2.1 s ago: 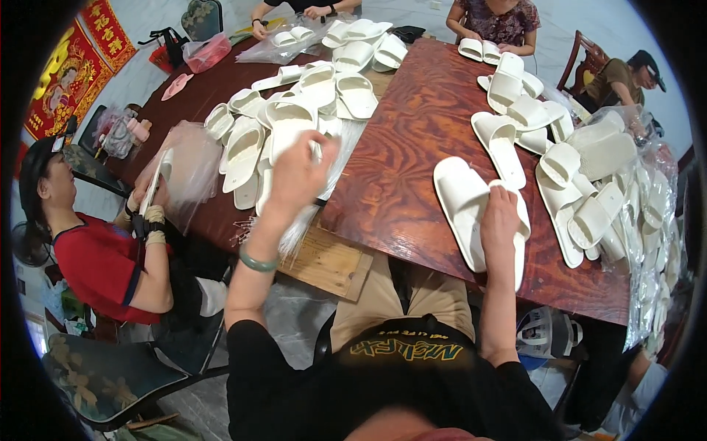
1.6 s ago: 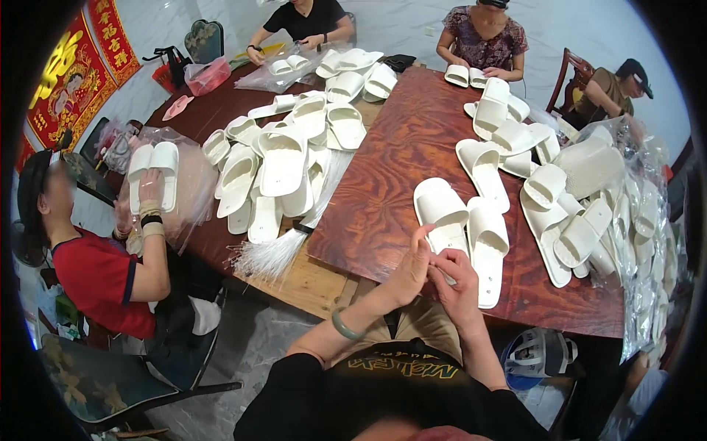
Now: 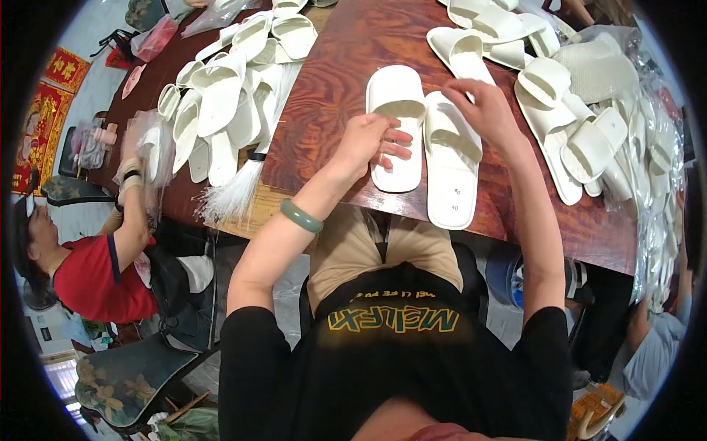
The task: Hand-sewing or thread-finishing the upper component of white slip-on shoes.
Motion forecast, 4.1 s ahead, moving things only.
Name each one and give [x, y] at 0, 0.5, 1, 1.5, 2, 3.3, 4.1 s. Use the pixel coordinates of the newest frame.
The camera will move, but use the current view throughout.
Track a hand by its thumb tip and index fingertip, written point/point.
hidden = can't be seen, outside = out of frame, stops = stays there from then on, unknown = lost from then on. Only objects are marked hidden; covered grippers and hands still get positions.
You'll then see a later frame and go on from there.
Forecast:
white slide slipper: [395, 126] [402, 129] [397, 129] [385, 166] stops
white slide slipper: [453, 157] [453, 157] [453, 157] [453, 157] [453, 157] [462, 168] [469, 160]
left hand: [389, 118]/[398, 124] [394, 117]/[402, 122] [401, 112]/[394, 86] [394, 87]/[409, 91] [378, 80]/[375, 78] [458, 135]/[454, 141] [461, 122]/[461, 131]
right hand: [450, 90]/[449, 86] [374, 71]/[379, 69] [400, 96]/[397, 87] [394, 141]/[372, 130] [438, 163]/[432, 153] [462, 168]/[470, 174] [465, 158]/[471, 164]

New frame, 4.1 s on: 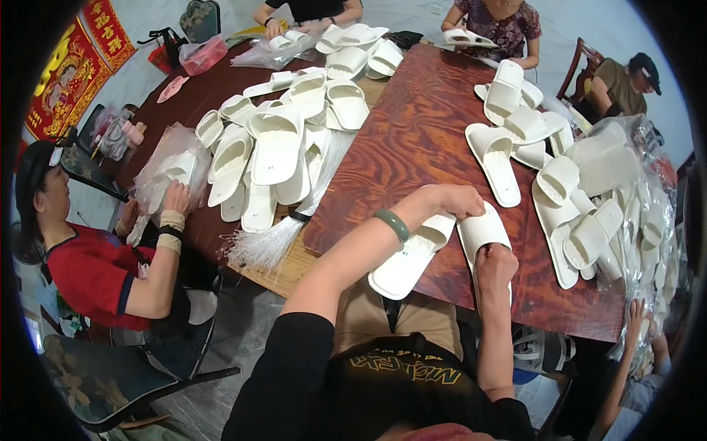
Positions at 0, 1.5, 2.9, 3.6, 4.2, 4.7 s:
thin white plastic tie string: hidden [470, 190] [475, 175] [474, 179] stops
left hand: [484, 215]/[482, 222] [471, 200]/[472, 200] [467, 171]/[468, 174] [470, 178]/[472, 182] stops
right hand: [483, 247]/[487, 253] [474, 191]/[470, 193] [484, 185]/[485, 181] [479, 187]/[481, 183] stops

